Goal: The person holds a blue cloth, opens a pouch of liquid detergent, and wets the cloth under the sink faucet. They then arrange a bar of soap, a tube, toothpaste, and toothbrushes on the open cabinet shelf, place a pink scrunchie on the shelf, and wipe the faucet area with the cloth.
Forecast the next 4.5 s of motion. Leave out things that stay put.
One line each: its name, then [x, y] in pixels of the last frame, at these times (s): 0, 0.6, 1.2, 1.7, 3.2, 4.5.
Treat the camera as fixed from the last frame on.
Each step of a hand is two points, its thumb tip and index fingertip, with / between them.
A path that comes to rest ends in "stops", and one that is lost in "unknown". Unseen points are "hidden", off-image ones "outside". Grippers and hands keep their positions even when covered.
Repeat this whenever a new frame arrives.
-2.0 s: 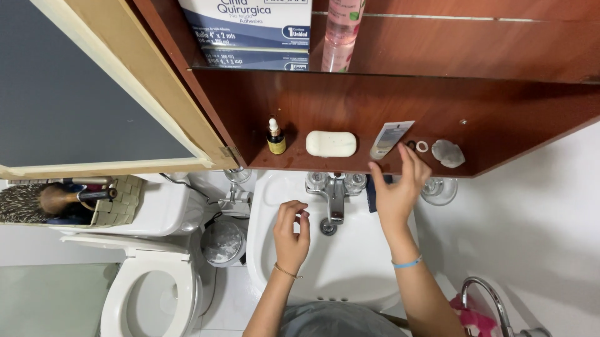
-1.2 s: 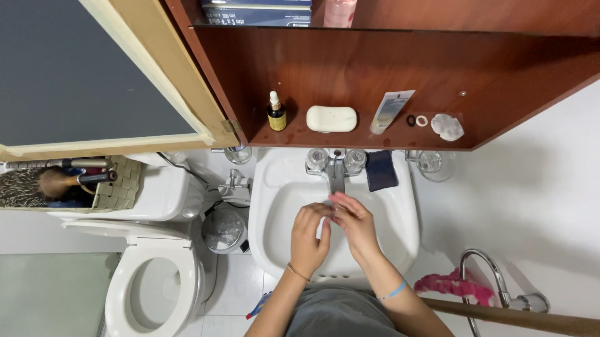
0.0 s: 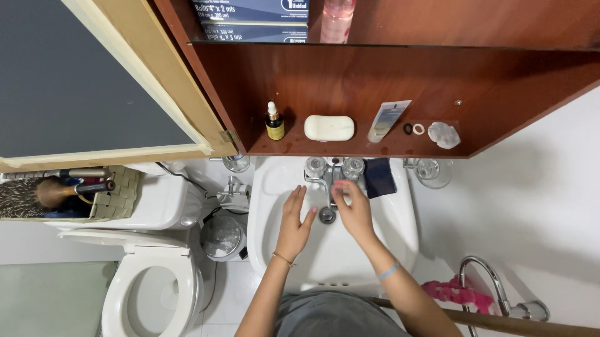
white dental floss case: hidden hidden [326, 163] [333, 195] [391, 136] [386, 131]
left hand: [315, 210]/[304, 187] [309, 208]/[308, 195] [307, 206]/[308, 198] [329, 203]/[328, 189] [301, 207]/[306, 201] [227, 201]/[229, 195]
right hand: [334, 192]/[336, 184] [328, 165]/[332, 158] [328, 167]/[331, 153] [340, 201]/[342, 182] [391, 165]/[397, 143] [231, 173]/[233, 153]

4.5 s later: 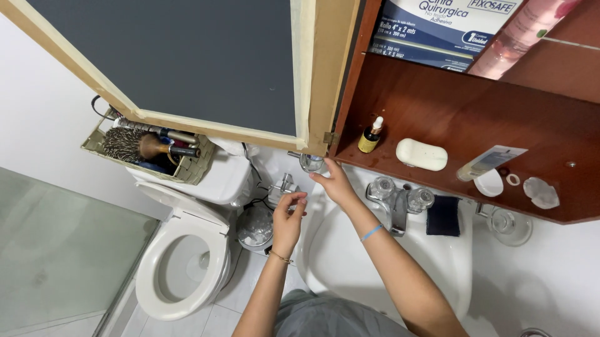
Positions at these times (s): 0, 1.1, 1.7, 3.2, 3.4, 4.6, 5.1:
Colgate toothpaste tube: hidden hidden hidden [303, 153] [305, 155] [339, 219] [337, 216]
left hand: [304, 200]/[306, 195] [316, 175]/[305, 149] [306, 160]/[292, 139] [299, 154]/[293, 146] [303, 161]/[292, 153] [311, 192]/[301, 170] [318, 172]/[316, 157]
right hand: [309, 174]/[315, 156] [314, 174]/[317, 153] [314, 169]/[310, 150] [316, 170]/[316, 152] [318, 170]/[319, 155] [341, 194]/[339, 197] [338, 193]/[335, 196]

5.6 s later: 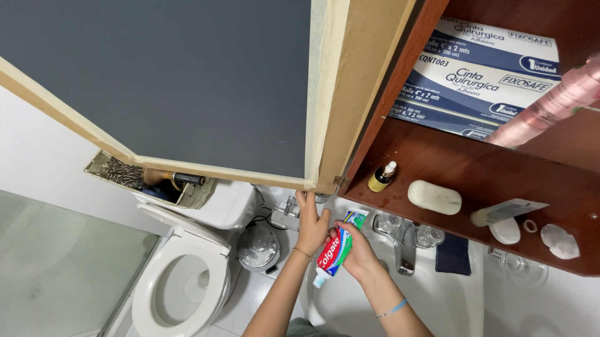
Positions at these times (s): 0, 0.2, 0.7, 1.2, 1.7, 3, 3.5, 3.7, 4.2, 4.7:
Colgate toothpaste tube: [337, 247] [338, 248] [338, 247] [336, 249] [344, 257] [506, 269] outside outside outside outside
purple and gray toothbrush: hidden hidden hidden [268, 190] [279, 250] [411, 247] [485, 180] [507, 167] [527, 171] outside
left hand: [325, 209]/[316, 181] [321, 199]/[316, 183] [312, 184]/[309, 178] [288, 188]/[279, 177] [277, 236]/[273, 224] [455, 260]/[459, 244] [589, 217]/[578, 165] outside outside outside
right hand: [341, 222]/[336, 225] [340, 223]/[337, 226] [339, 225]/[335, 227] [336, 226]/[333, 229] [348, 246]/[336, 242] [566, 293]/[575, 283] outside outside outside outside

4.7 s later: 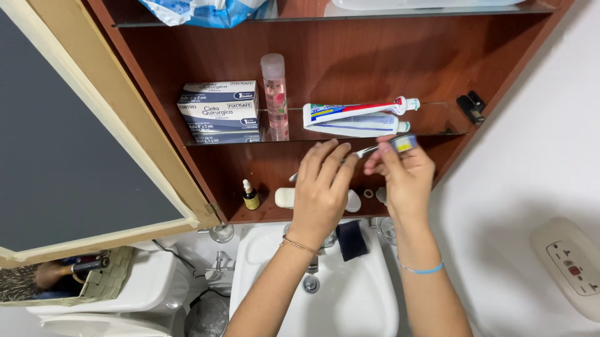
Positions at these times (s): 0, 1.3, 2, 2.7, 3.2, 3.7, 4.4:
purple and gray toothbrush: [356, 155] [363, 118] [364, 122] [364, 122] hidden hidden hidden
left hand: [347, 172]/[352, 154] [350, 160]/[343, 123] [328, 226]/[320, 195] [303, 295]/[293, 271] [317, 308]/[316, 292] outside outside
right hand: [383, 145]/[380, 142] [393, 132]/[402, 121] [377, 208]/[397, 194] [345, 295]/[352, 278] [357, 313]/[359, 308] outside outside

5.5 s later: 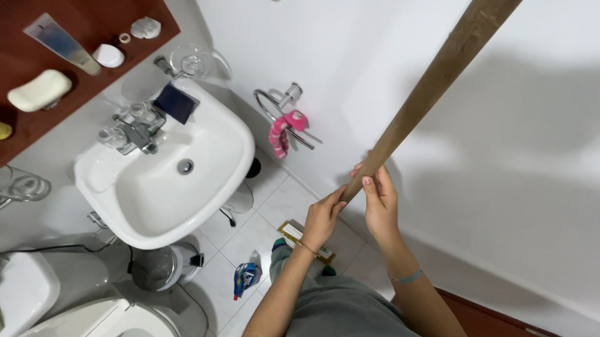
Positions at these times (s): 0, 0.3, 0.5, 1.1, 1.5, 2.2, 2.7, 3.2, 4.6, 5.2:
broom with wooden handle: [370, 167] [397, 176] [406, 185] [414, 191] [420, 186] [423, 186] [434, 189] [425, 190] [425, 243] [425, 243]
pink polka-dot scrunchie headband: [285, 130] [285, 130] [285, 130] [285, 130] [285, 130] [285, 130] [285, 130] [285, 130] [304, 147] [352, 173]
left hand: [345, 202]/[346, 184] [371, 213]/[371, 195] [377, 219]/[379, 200] [386, 227]/[385, 203] [383, 234]/[382, 203] [389, 239]/[381, 196] [398, 242]/[396, 204] [389, 240]/[384, 202] [244, 199]/[242, 183] [304, 183]/[298, 163]
right hand: [366, 175]/[368, 153] [396, 188]/[398, 165] [405, 198]/[410, 176] [416, 202]/[440, 187] [409, 196]/[446, 182] [415, 190]/[427, 177] [423, 193]/[440, 176] [414, 197]/[468, 185] [316, 153]/[317, 145] [357, 169]/[368, 169]

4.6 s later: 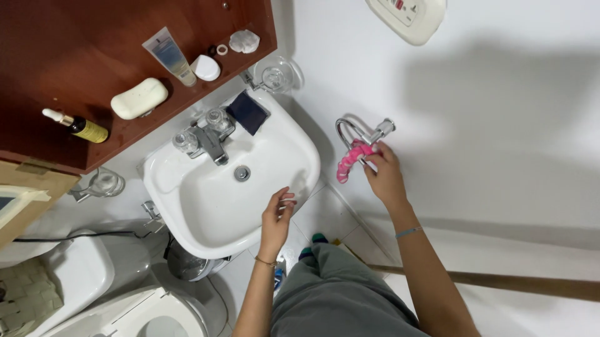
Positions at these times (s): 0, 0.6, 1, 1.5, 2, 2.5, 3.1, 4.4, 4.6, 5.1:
pink polka-dot scrunchie headband: [355, 158] [413, 191] [337, 194] [236, 226] [159, 228] [203, 169] [210, 45] [209, 40] [216, 47] [216, 47]
left hand: [291, 204]/[289, 188] [353, 196]/[348, 174] [342, 215]/[324, 180] [212, 239]/[206, 230] [141, 229]/[146, 218] [189, 180]/[185, 177] [227, 111]/[219, 102] [233, 90]/[210, 61] [230, 109]/[214, 87] [220, 194]/[228, 192]
right hand: [366, 165]/[368, 157] [410, 189]/[423, 192] [352, 164]/[360, 164] [270, 179]/[271, 173] [194, 246]/[180, 190] [231, 175]/[215, 150] [237, 52]/[223, 29] [222, 67]/[217, 40] [232, 85]/[232, 68] [214, 144]/[202, 124]

